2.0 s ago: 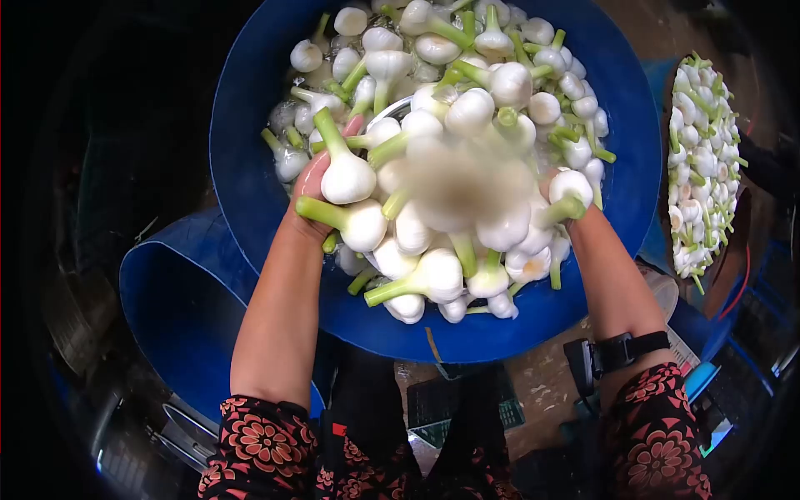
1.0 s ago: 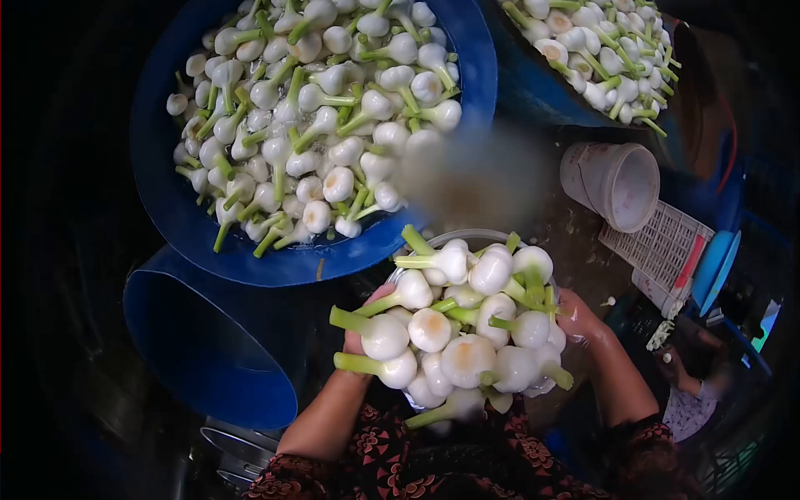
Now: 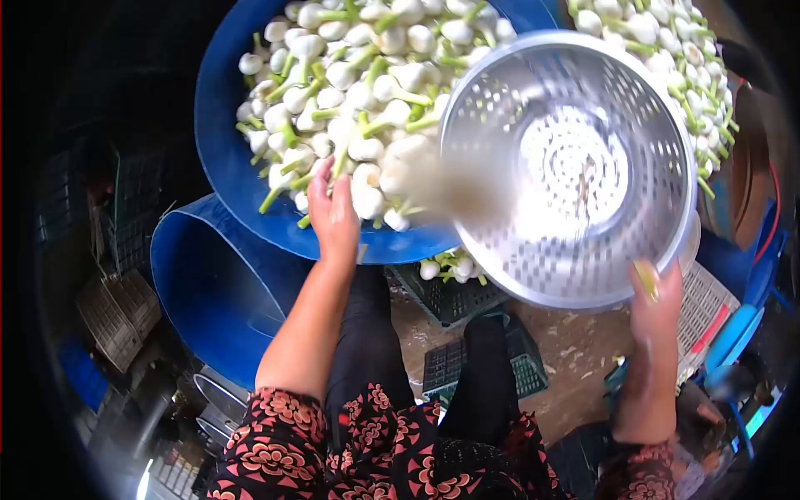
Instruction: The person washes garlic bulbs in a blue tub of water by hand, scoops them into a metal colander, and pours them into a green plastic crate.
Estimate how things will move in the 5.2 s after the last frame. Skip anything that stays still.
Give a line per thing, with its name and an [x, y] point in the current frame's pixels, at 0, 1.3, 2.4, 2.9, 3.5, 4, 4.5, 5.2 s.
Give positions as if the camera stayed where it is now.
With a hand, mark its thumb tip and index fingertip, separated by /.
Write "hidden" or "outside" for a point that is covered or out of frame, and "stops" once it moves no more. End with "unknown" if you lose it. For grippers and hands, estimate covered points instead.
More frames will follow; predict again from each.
perforated metal colander: [566, 171] [416, 127] [464, 328] [429, 318] [355, 146] [355, 146] [355, 146] [280, 69]
left hand: [343, 183]/[331, 168] [343, 127]/[346, 116] [422, 271]/[430, 284] [354, 308]/[353, 274] [365, 267]/[356, 242] [451, 268]/[455, 252] [454, 313]/[454, 308] [229, 114]/[234, 117]
right hand: [628, 267]/[644, 220] [430, 156]/[438, 138] [527, 332]/[509, 337] [543, 314]/[544, 301] [542, 225]/[547, 228] [453, 272]/[462, 259] [544, 248]/[543, 247] [409, 167]/[415, 161]

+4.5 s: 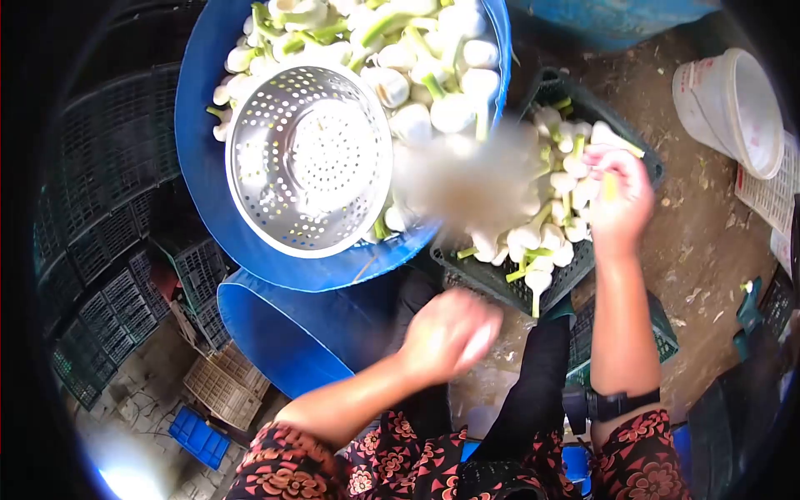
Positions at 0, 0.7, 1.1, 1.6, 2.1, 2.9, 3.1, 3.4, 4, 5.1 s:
perforated metal colander: [309, 159] [235, 128] [225, 133] stops
garlic bulb with green stem: hidden hidden hidden hidden hidden [430, 270] [495, 296] hidden hidden hidden
left hand: [486, 316]/[483, 308] [220, 187]/[229, 186] [222, 236]/[219, 227] [261, 251]/[258, 244] [269, 247]/[264, 237] [401, 303]/[398, 277] [494, 271]/[474, 232] [302, 270]/[293, 258] [285, 257]/[278, 243] [279, 249]/[275, 240]
right hand: [595, 169]/[592, 168] [393, 148]/[402, 138] [391, 22]/[390, 15] [245, 62]/[266, 62] [265, 82]/[280, 84] [610, 192]/[627, 192] [637, 191]/[640, 173] [317, 62]/[317, 49] outside [311, 131]/[319, 116]

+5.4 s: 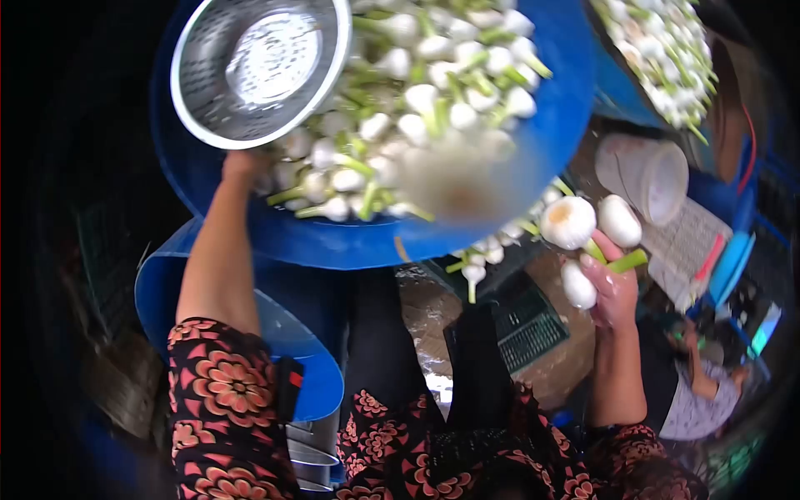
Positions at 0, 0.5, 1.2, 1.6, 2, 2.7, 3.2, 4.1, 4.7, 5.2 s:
perforated metal colander: [261, 62] [261, 62] [261, 62] [261, 62] [261, 62] [261, 62] [261, 62] [261, 62] [280, 43] [329, 46]
green plastic crate: [500, 250] [500, 250] [495, 208] [544, 231] [602, 275] [611, 271] [611, 271] hidden hidden hidden
green plastic crate: [515, 327] [515, 327] [515, 327] [515, 327] [515, 327] [532, 333] [557, 301] [534, 248] stops
left hand: [271, 157]/[261, 137] [335, 280]/[313, 244] [433, 267]/[432, 268] [478, 267]/[468, 259] [621, 247]/[615, 239] [576, 301]/[585, 289] [501, 212]/[492, 189] [496, 221]/[495, 199] [264, 180]/[258, 172] [232, 109]/[257, 123]
right hand: [587, 259]/[581, 232] [548, 268]/[545, 263] [566, 178]/[573, 170] [611, 224]/[609, 222] [623, 311]/[621, 314] [545, 304]/[538, 306] [535, 283]/[534, 285] [525, 254]/[526, 240] [369, 68]/[364, 65] [391, 17]/outside

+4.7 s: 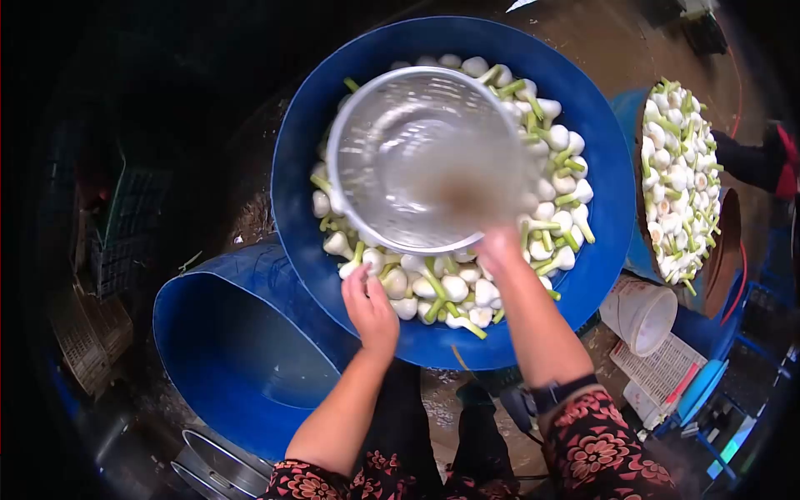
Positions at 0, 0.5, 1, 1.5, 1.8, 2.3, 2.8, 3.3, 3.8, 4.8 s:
perforated metal colander: [425, 160] [442, 165] [438, 190] [452, 211] [453, 213] [471, 240] [594, 405] [553, 382] [599, 251] [445, 217]
left hand: [384, 281]/[375, 268] [334, 175]/[345, 194] [356, 133]/[375, 146] [414, 163]/[417, 168] [390, 156]/[397, 163] [396, 174]/[410, 170] [540, 381]/[547, 361] [510, 366]/[521, 379] [431, 262]/[401, 253] [398, 165]/[404, 172]
right hand: [488, 221]/[482, 213] [500, 164]/[515, 146] [501, 212]/[494, 211] [494, 205]/[487, 202] [507, 222]/[498, 216] [545, 261]/[531, 249] [636, 401]/[630, 387] [591, 360]/[586, 376] [625, 289]/[644, 247] [496, 230]/[492, 223]

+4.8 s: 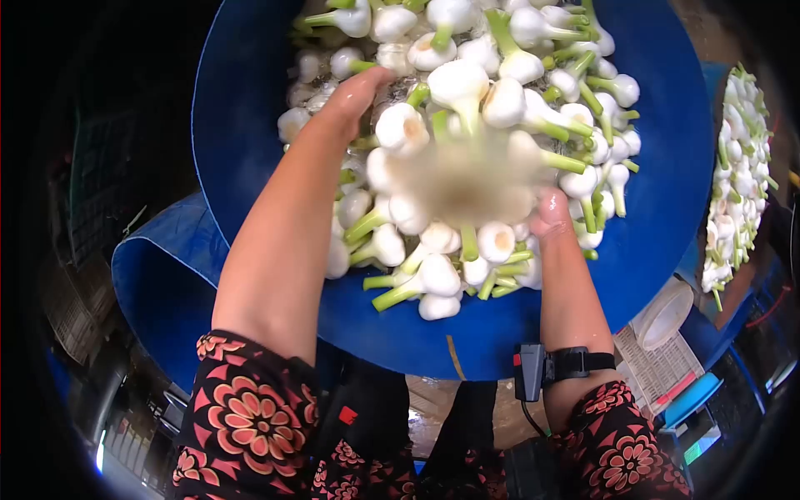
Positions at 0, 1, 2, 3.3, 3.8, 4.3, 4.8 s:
perforated metal colander: [456, 156] [598, 459] [708, 187] [594, 94] stops
left hand: [393, 76]/[402, 87] [558, 447]/[568, 413] [439, 224]/[401, 197] [572, 447]/[581, 424] [525, 371]/[519, 353] [454, 241]/[432, 199] [512, 270]/[515, 249]
right hand: [525, 183]/[520, 172] [604, 451]/[603, 431] [712, 270]/[699, 239] [578, 423]/[589, 404] [562, 356]/[570, 341] [540, 326]/[550, 308] [654, 339]/[658, 323]

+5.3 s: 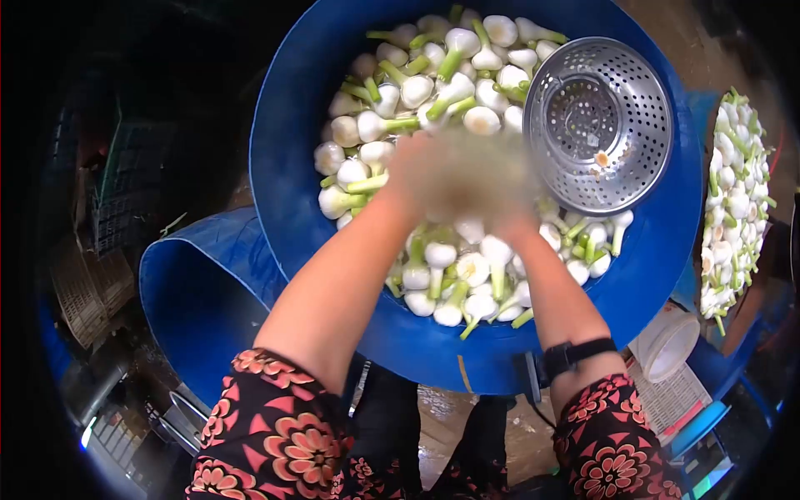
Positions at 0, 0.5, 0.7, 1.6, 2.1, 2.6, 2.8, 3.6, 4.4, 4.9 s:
handful of garlic bulbs: hidden hidden hidden [468, 264] [466, 247] [600, 450] [608, 426] hidden hidden hidden
handful of garlic bulbs: hidden hidden hidden hidden hidden hidden hidden [522, 267] [529, 246] [589, 424]
left hand: [444, 168]/[440, 146] [418, 198]/[416, 190] [406, 198]/[406, 195] [454, 221]/[459, 240] [475, 231]/[475, 215] [607, 460]/[620, 433] [638, 425]/[641, 403] [496, 284]/[470, 268] [513, 281]/[501, 251] [583, 442]/[585, 415]
right hand: [495, 212]/[501, 199] [493, 188]/[495, 154] [487, 197]/[488, 174] [512, 250]/[497, 256] [466, 227]/[470, 218] [623, 427]/[625, 413] [632, 408]/[633, 398] [577, 232]/[580, 240] [556, 256]/[545, 247] [612, 416]/[603, 401]

